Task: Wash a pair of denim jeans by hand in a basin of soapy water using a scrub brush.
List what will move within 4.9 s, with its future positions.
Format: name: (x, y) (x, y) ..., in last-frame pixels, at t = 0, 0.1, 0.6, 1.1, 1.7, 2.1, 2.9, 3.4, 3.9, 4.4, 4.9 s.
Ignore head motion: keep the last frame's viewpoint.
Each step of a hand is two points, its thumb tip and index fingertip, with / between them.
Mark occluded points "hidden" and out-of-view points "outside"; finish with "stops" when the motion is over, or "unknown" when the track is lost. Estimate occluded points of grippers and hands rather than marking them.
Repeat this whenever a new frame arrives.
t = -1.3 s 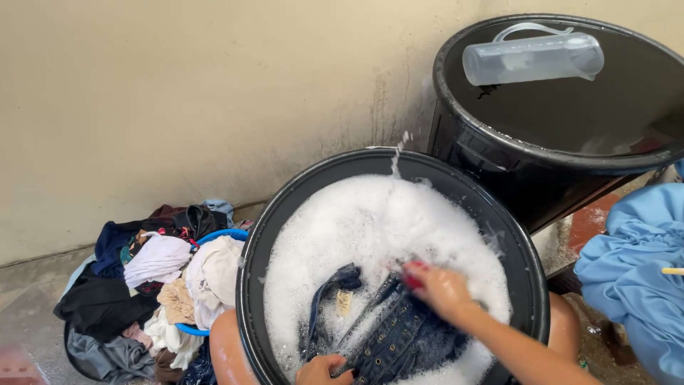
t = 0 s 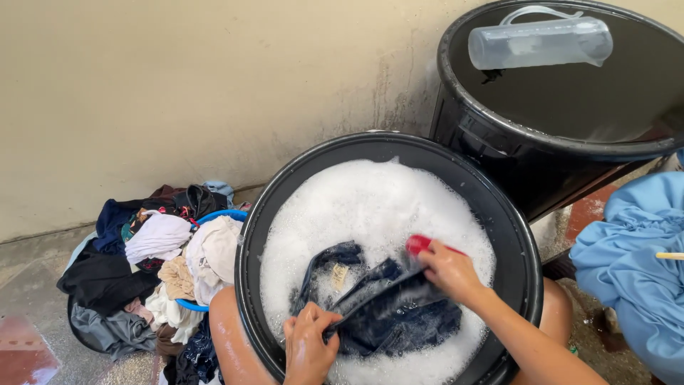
dark blue denim jeans: (376, 304) (375, 300) (367, 292) (372, 296) (369, 312) (364, 308) (363, 306) (368, 312) (375, 318) (370, 313) (378, 313)
red scrub brush: (430, 248) (452, 228) (340, 312) (351, 317) (446, 287) (412, 294) (412, 303) (433, 287) (436, 281) (397, 271) (409, 255)
left hand: (336, 336)/(339, 317) (336, 330)/(342, 317) (328, 345)/(333, 338) (327, 353)/(335, 340) (323, 364)/(329, 351) (326, 364)/(329, 357) (330, 356)/(328, 342) (320, 368)/(319, 358) (333, 344)/(328, 338) (321, 340)/(319, 330) (335, 349)/(330, 338)
right hand: (429, 273)/(423, 265) (443, 256)/(441, 250) (345, 333)/(332, 304) (356, 338)/(344, 322) (449, 306)/(441, 301) (414, 311)/(404, 300) (418, 316)/(408, 303) (441, 306)/(424, 292) (448, 298)/(444, 301) (403, 292)/(385, 274) (414, 269)/(394, 256)

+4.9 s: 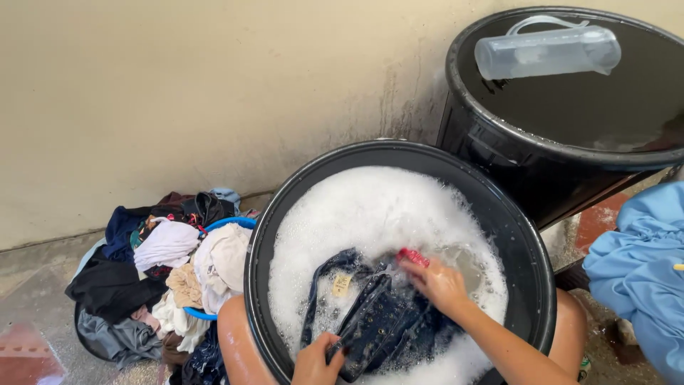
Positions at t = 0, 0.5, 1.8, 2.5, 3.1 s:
dark blue denim jeans: (383, 319) (379, 311) (390, 300) (381, 236) (411, 221)
red scrub brush: (414, 260) (466, 252) hidden hidden hidden
left hand: (340, 354)/(334, 343) (339, 347)/(334, 324) (352, 279)/(350, 262) (318, 217)/(314, 201) (363, 222)/(392, 211)
right hand: (419, 274)/(399, 261) (377, 334)/(373, 315) (419, 288)/(436, 257) (449, 223)/(447, 215) (463, 215)/(444, 208)

